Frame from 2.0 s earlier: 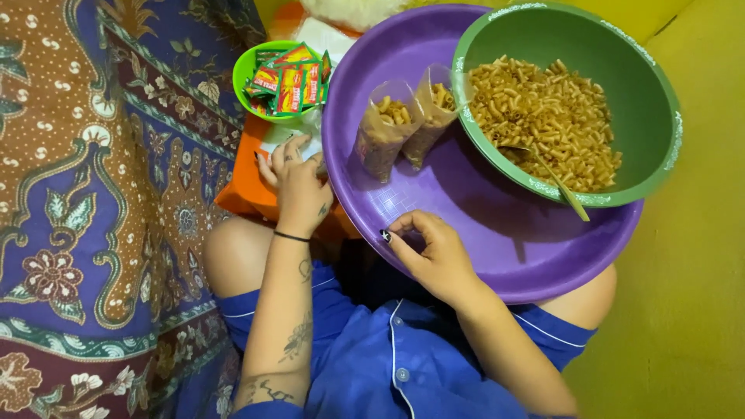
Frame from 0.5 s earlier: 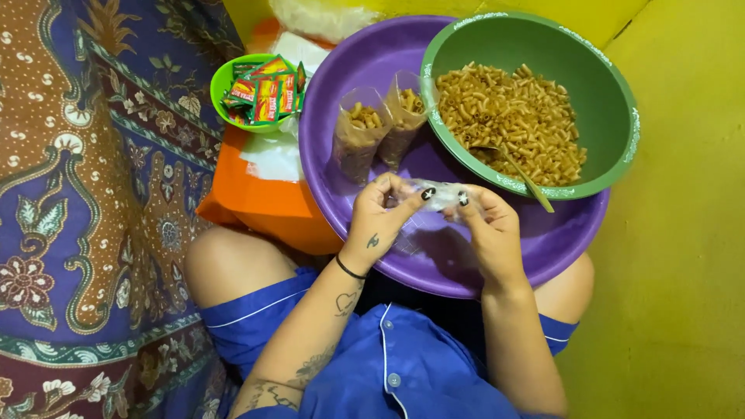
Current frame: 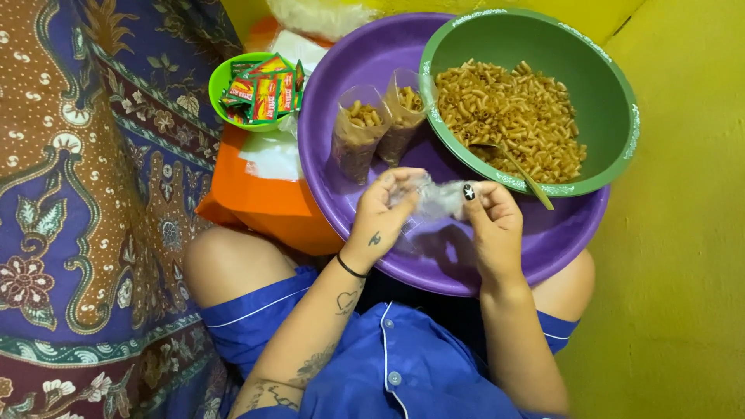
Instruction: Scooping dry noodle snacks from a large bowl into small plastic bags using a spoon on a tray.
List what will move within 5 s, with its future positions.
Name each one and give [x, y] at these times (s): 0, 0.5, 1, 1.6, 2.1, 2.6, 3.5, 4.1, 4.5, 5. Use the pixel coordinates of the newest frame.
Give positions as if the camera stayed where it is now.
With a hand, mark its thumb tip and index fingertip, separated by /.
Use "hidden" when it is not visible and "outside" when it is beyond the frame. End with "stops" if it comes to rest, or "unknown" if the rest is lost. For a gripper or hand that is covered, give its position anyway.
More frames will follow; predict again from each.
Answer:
small clear plastic bag: [435, 203] [422, 202] [434, 209] [444, 201] [443, 201] [447, 211] [443, 221] [433, 217] [450, 222] [435, 210]
left hand: [419, 195]/[422, 173] [405, 181]/[383, 164] [426, 202]/[414, 179] [438, 216]/[422, 212] [425, 215]/[429, 211] [420, 211]/[434, 204] [422, 232]/[423, 214] [413, 214]/[417, 207] [426, 241]/[428, 230] [409, 207]/[416, 195]
right hand: [467, 192]/[465, 192] [445, 200]/[451, 188] [448, 203]/[457, 191] [464, 194]/[464, 192] [468, 199]/[464, 197] [477, 198]/[471, 192] [462, 217]/[477, 220] [442, 223]/[475, 221] [467, 212]/[473, 199] [450, 212]/[450, 192]

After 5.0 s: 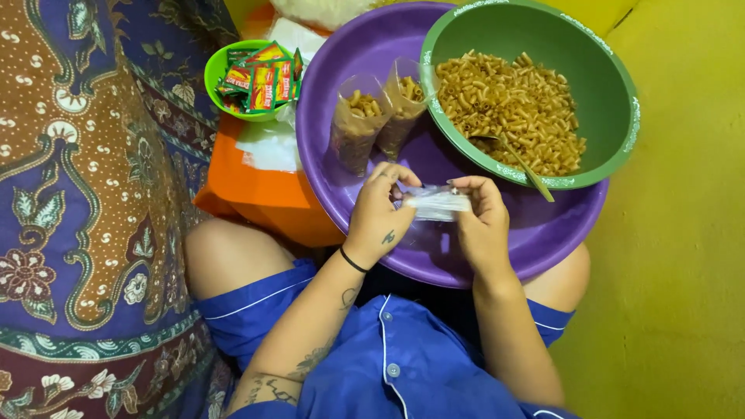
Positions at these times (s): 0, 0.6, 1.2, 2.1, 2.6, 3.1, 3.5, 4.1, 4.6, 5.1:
small clear plastic bag: [435, 204] [429, 208] [452, 217] [452, 209] [427, 207] [426, 206] [423, 207] [428, 203] [428, 199] [425, 196]
metal spoon: [516, 157] [516, 157] [516, 157] [516, 157] [516, 157] [516, 157] [516, 157] [516, 157] [516, 157] [516, 132]
left hand: [409, 201]/[416, 188] [408, 199]/[404, 193] [428, 231]/[421, 216] [421, 220]/[445, 210] [406, 204]/[428, 191] [403, 204]/[427, 193] [403, 199]/[426, 186] [411, 200]/[429, 184] [405, 199]/[423, 178] [404, 199]/[424, 177]
right hand: [450, 206]/[450, 185] [449, 215]/[455, 205] [477, 212]/[487, 208] [473, 205]/[481, 202] [449, 210]/[439, 203] [453, 213]/[439, 199] [446, 217]/[429, 199] [455, 212]/[442, 193] [512, 208]/[567, 158] [542, 131]/[533, 128]

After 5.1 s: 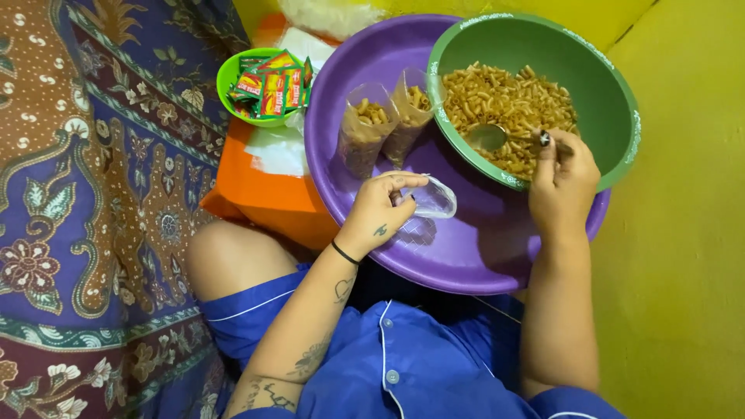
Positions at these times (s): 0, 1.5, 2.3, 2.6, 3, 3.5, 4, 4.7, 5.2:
small clear plastic bag: [430, 203] [427, 209] [426, 212] [422, 212] [425, 212] [426, 215] [421, 220] [422, 207] [422, 207]
metal spoon: [520, 141] [474, 208] [445, 208] [445, 213] [453, 214] [458, 213] [446, 224] [520, 193] [520, 155]
left hand: [409, 205]/[428, 183] [408, 209]/[428, 185] [408, 204]/[425, 189] [411, 207]/[407, 203] [410, 205]/[406, 201] [410, 213]/[421, 206] [409, 207]/[409, 199] [402, 205]/[427, 187] [402, 205]/[427, 180]
right hand: [545, 140]/[536, 137] [506, 193]/[495, 199] [460, 217]/[455, 214] [461, 222]/[459, 227] [471, 221]/[472, 228] [479, 221]/[476, 229] [464, 229]/[465, 237] [552, 192]/[532, 197] [537, 155]/[529, 157]

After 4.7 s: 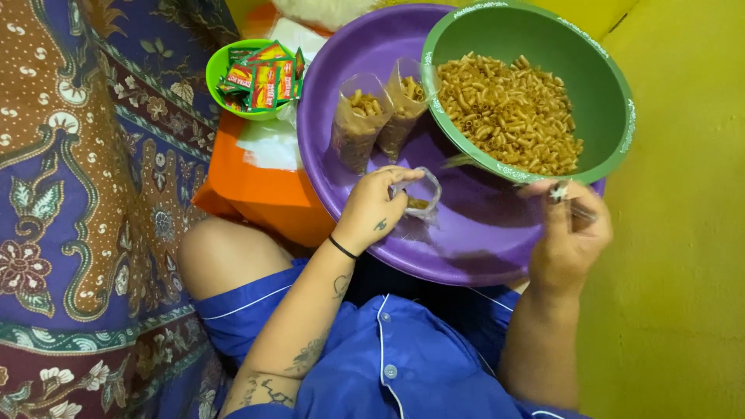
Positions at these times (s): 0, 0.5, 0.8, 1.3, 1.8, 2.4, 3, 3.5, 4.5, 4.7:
small clear plastic bag: [419, 201] [419, 201] [421, 200] [421, 199] [420, 198] [424, 209] [422, 207] [422, 214] stops
metal spoon: [518, 186] [517, 149] [515, 154] [534, 135] [474, 202] [454, 210] [454, 211] [455, 210] stops
left hand: [398, 200]/[423, 181] [399, 200]/[424, 175] [401, 202]/[427, 175] [403, 200]/[423, 173] [403, 204]/[425, 176] [408, 202]/[412, 190] [400, 204]/[415, 198] [407, 207]/[423, 204] [403, 203]/[406, 198] [405, 204]/[407, 198]
right hand: [550, 185]/[529, 190] [534, 148]/[526, 151] [546, 147]/[530, 153] [586, 124]/[580, 131] [507, 184]/[498, 195] [474, 218]/[466, 212] [475, 216]/[475, 219] [478, 213]/[476, 223] stops

